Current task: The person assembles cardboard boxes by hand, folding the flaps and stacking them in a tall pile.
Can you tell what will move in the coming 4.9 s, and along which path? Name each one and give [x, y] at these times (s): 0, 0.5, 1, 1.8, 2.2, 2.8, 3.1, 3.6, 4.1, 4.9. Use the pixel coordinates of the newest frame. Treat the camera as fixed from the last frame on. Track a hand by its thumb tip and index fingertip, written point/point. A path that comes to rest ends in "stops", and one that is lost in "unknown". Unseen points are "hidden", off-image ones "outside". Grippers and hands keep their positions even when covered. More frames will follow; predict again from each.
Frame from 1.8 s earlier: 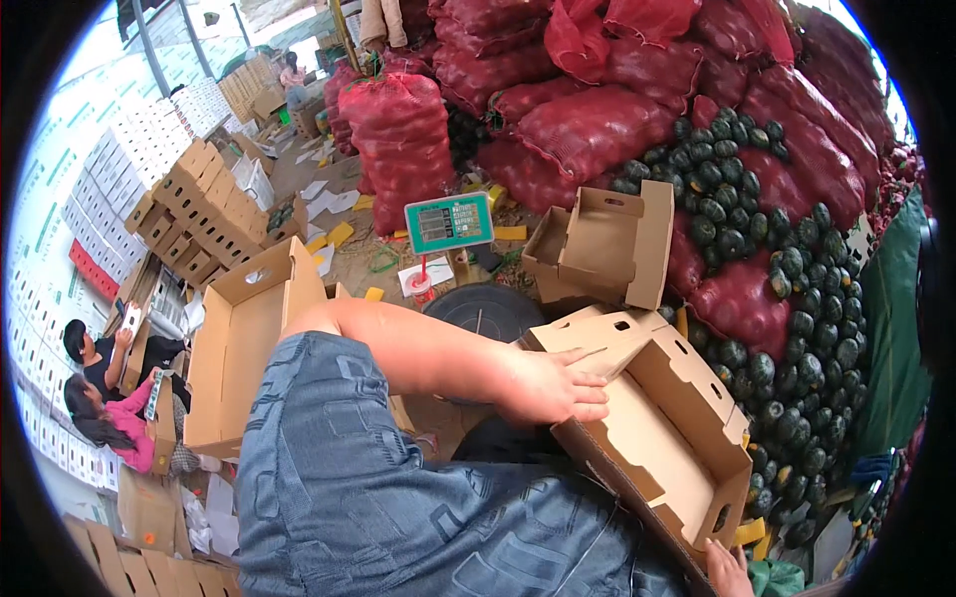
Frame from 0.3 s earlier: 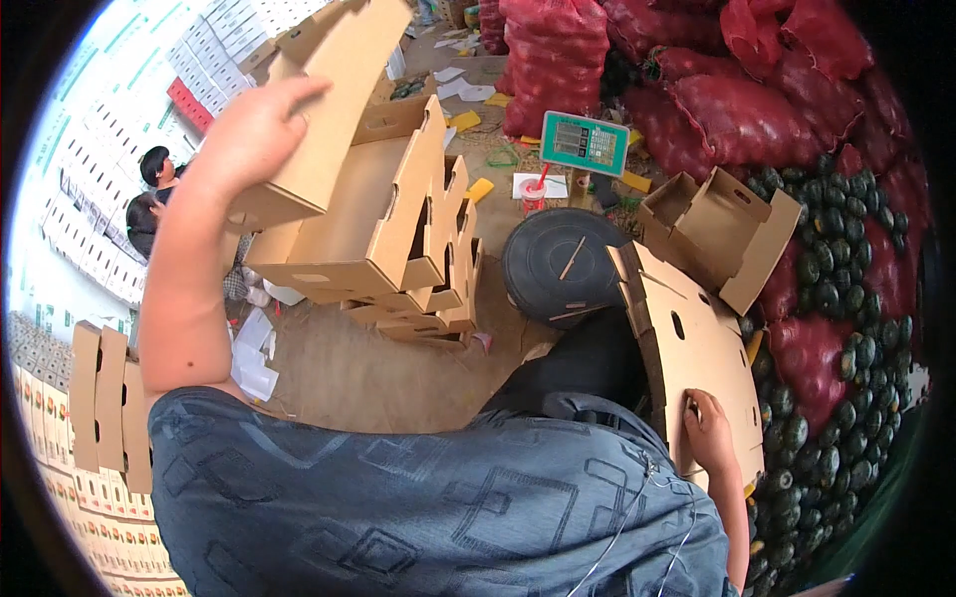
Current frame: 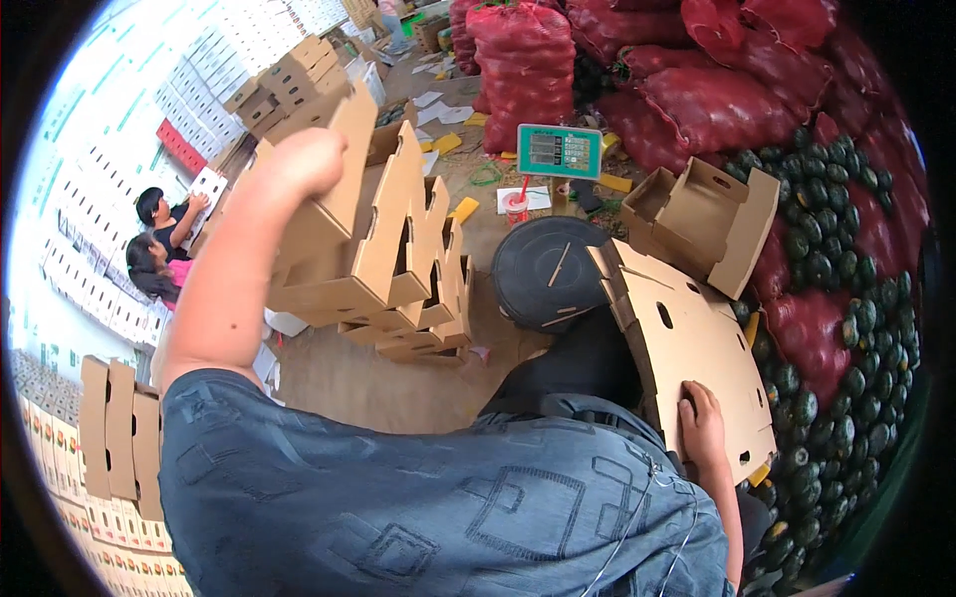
brown cardboard tray box: [695, 358] [695, 358] [694, 379] [742, 387] [730, 389] [771, 362] [733, 400] [752, 383] [731, 390] [866, 300]
stack of flat cardboard blanks: [687, 366] [687, 366] [688, 383] [753, 390] [747, 383] [729, 357] stops
left hand: [334, 160]/[340, 151] [489, 148]/[494, 110] [624, 274]/[612, 239] [613, 290]/[613, 289] [615, 339]/[621, 313] [688, 236]/[685, 228] [713, 307]/[727, 291] [720, 304]/[735, 293] [676, 426]/[672, 409] [738, 352]/[735, 357]
right hand: [685, 405]/[689, 385] [706, 459]/[718, 438] [676, 518]/[722, 483] [768, 523]/[783, 496] [736, 568]/[761, 536] [838, 513]/[841, 508] [822, 484]/[829, 471] [797, 499]/[827, 468] [726, 501]/[718, 493] [877, 469]/[879, 434]

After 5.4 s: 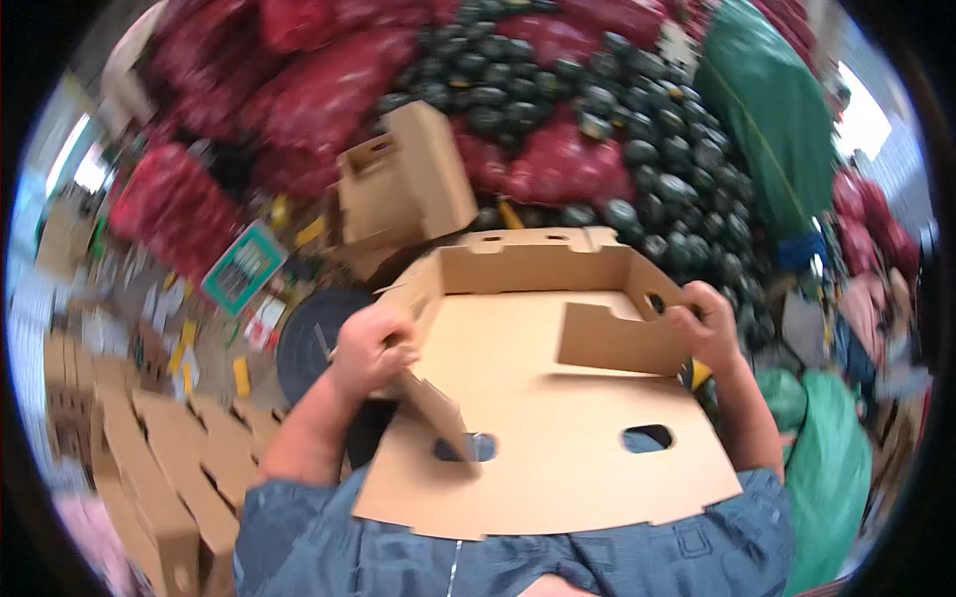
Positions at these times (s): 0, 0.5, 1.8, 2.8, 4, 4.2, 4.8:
brown cardboard tray box: [541, 373] [553, 315] [349, 254] [100, 497] [103, 507] [105, 515] [106, 519]
left hand: [416, 355]/[404, 341] [359, 401]/[392, 373] [327, 376]/[309, 359] [111, 520]/[91, 512] [156, 531]/[120, 523] [123, 530]/[97, 534] [139, 556]/[125, 562]
right hand: [671, 311]/[682, 315] [656, 419]/[628, 384] [604, 230]/[591, 187] [564, 317]/[540, 300] [565, 327]/[545, 311] stops

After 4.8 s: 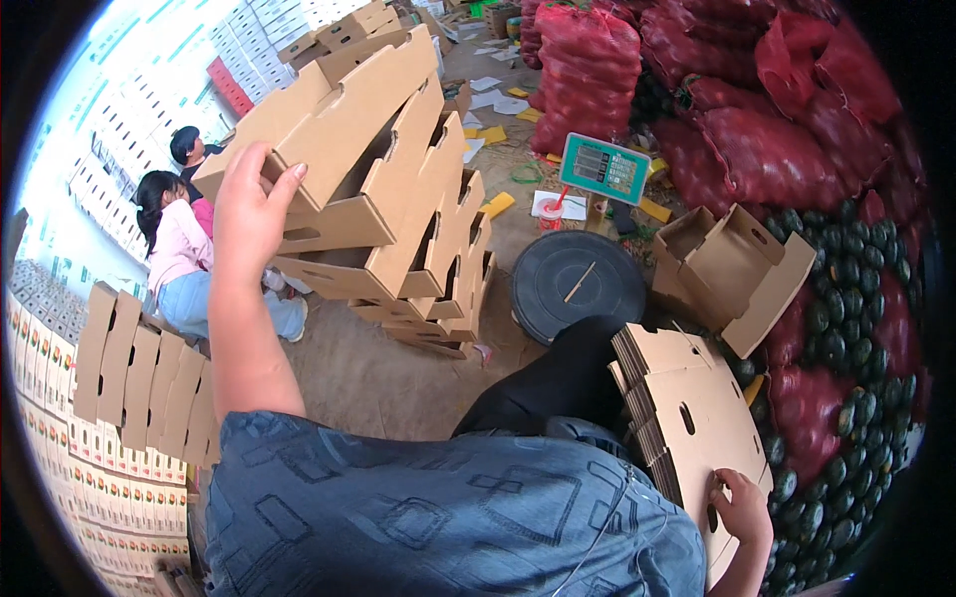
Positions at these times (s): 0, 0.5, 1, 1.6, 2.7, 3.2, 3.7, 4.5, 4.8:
brown cardboard tray box: [321, 119] [354, 117] stops
brown cardboard tray box: [702, 425] [700, 444] [751, 450] [682, 495] [703, 465] [830, 373] [694, 510] [712, 462] [710, 454]
left hand: [301, 171]/[276, 153] [627, 357]/[656, 323] [665, 307]/[682, 298] [664, 386]/[695, 392] [637, 481]/[654, 469] [708, 426]/[733, 435] [705, 401]/[714, 377] [673, 452]/[668, 432] [641, 480]/[652, 471]
right hand: [717, 496]/[721, 473] outside/[721, 577] outside/[771, 581] [721, 555]/[753, 521] [701, 566]/[697, 545] [828, 518]/[829, 492] [804, 543]/[805, 556] [699, 580]/[721, 547] [683, 589]/[684, 577]

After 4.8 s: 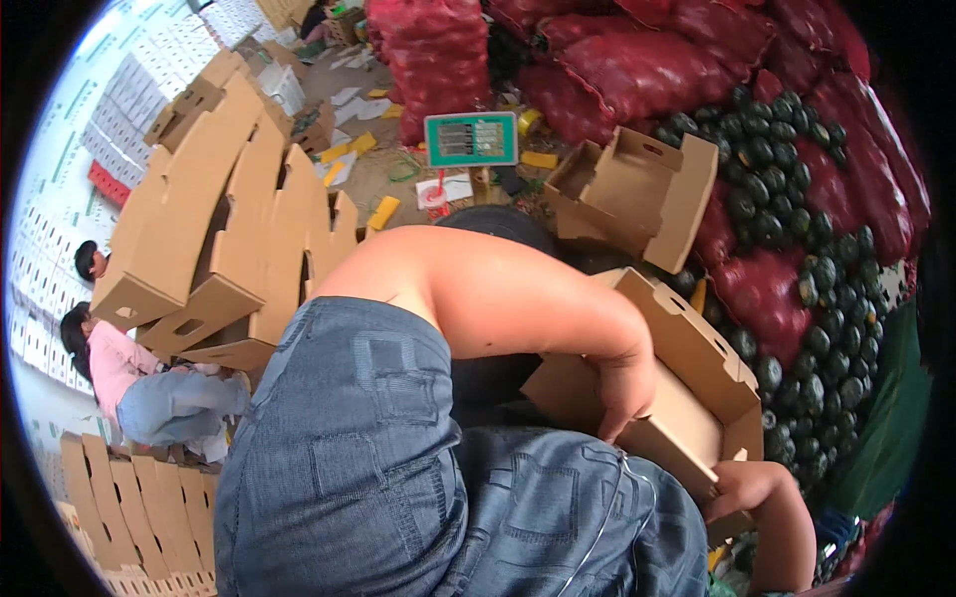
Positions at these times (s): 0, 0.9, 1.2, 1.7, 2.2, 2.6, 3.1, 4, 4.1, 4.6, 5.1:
brown cardboard tray box: [665, 388] [74, 224] [105, 204] [126, 185] [135, 172] stops
brown cardboard tray box: hidden [659, 383] [659, 383] [659, 383] [660, 382] [682, 385] [746, 292] [664, 430] [674, 416] [687, 410] [732, 363]
left hand: [594, 444]/[608, 426] [102, 104]/[107, 63] [162, 56]/[167, 33] [134, 105]/[130, 55] [543, 332]/[568, 284] [554, 306]/[565, 276] [576, 188]/[589, 170] [521, 373]/[610, 341] [556, 369]/[613, 356] [612, 400]/[618, 378] [644, 405]/[675, 395]
right hand: [697, 524]/[695, 510] [713, 397]/[708, 374] [704, 407]/[698, 384] [692, 409]/[688, 386] [720, 522]/[744, 488] [758, 501]/[768, 481] [849, 462]/[857, 446] [733, 565]/[740, 510] [733, 567]/[745, 519] [706, 535]/[724, 496] [886, 434]/[888, 392]

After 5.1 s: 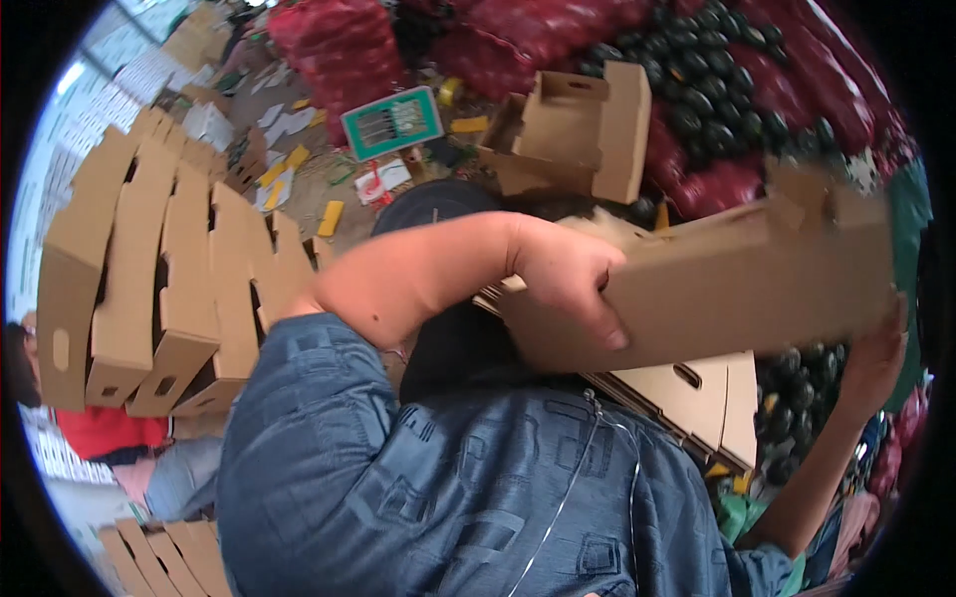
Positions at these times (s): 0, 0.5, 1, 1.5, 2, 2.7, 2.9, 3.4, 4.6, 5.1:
brown cardboard tray box: [184, 291] [184, 291] [184, 291] [184, 291] [184, 291] [184, 291] [184, 291] [184, 291] [230, 348] hidden
brown cardboard tray box: [130, 276] [130, 276] [130, 276] [130, 276] [130, 276] [130, 276] [130, 276] [130, 276] [184, 328] hidden
brown cardboard tray box: [78, 269] [78, 269] [78, 269] [78, 269] [78, 269] [78, 269] [78, 269] [78, 269] [129, 251] hidden
brown cardboard tray box: [702, 284] [741, 133] [616, 337] [655, 280] [639, 298] [642, 302] [533, 145] hidden [37, 302] hidden
tall stack of cardboard trays: [251, 284] [251, 284] [251, 284] [251, 284] [251, 284] [251, 284] [251, 284] [251, 284] [243, 377] [335, 341]
left hand: [608, 350]/[643, 331] [556, 163]/[576, 162] [513, 303]/[567, 290] [540, 249]/[546, 199] [589, 217]/[591, 194] [585, 319]/[580, 300] [399, 213]/[391, 188] [300, 388]/[301, 380] [297, 400]/[315, 387] [342, 395]/[360, 387]
right hand: [893, 330]/[885, 284] [854, 320]/[842, 284] [732, 441]/[740, 390] [752, 351]/[770, 311] [751, 329]/[754, 301] [743, 407]/[738, 374] [746, 310]/[748, 265] unknown

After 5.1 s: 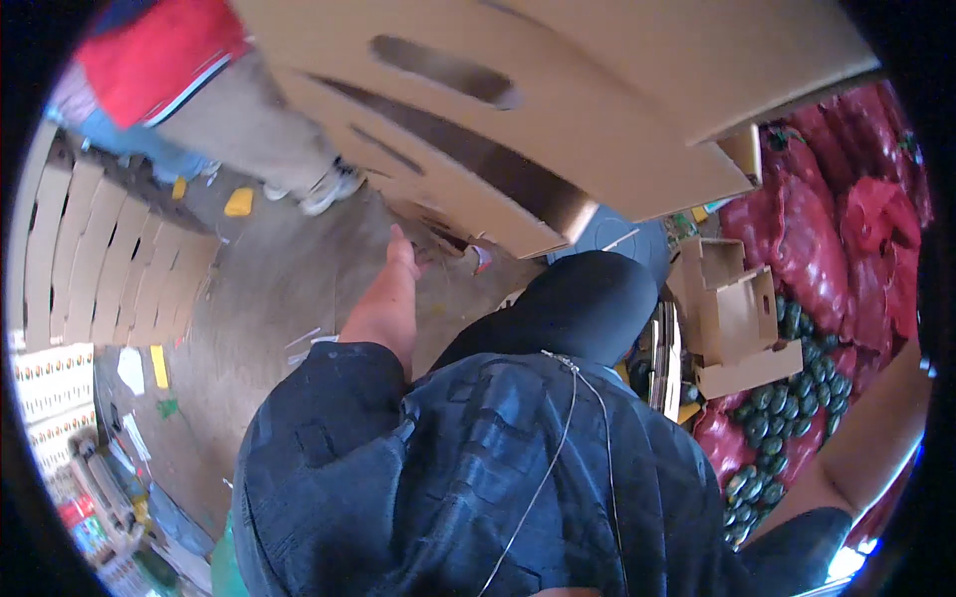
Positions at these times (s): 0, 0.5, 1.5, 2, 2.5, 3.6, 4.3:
brown cardboard tray box: hidden hidden hidden [560, 61] [744, 54] stops
brown cardboard tray box: hidden hidden hidden [575, 29] [790, 35] stops
stack of flat cardboard blanks: [665, 358] [665, 358] [665, 358] [665, 358] [665, 358] [707, 452] [732, 457]
tall stack of cardboard trays: [448, 179] [497, 82] [522, 93] [538, 104] [636, 93] stops
left hand: [395, 222]/[410, 231] [408, 199]/[432, 210] [462, 132]/[465, 144] [498, 108]/[495, 132] [581, 196]/[572, 180] [713, 378]/[736, 376] [676, 402]/[690, 401]

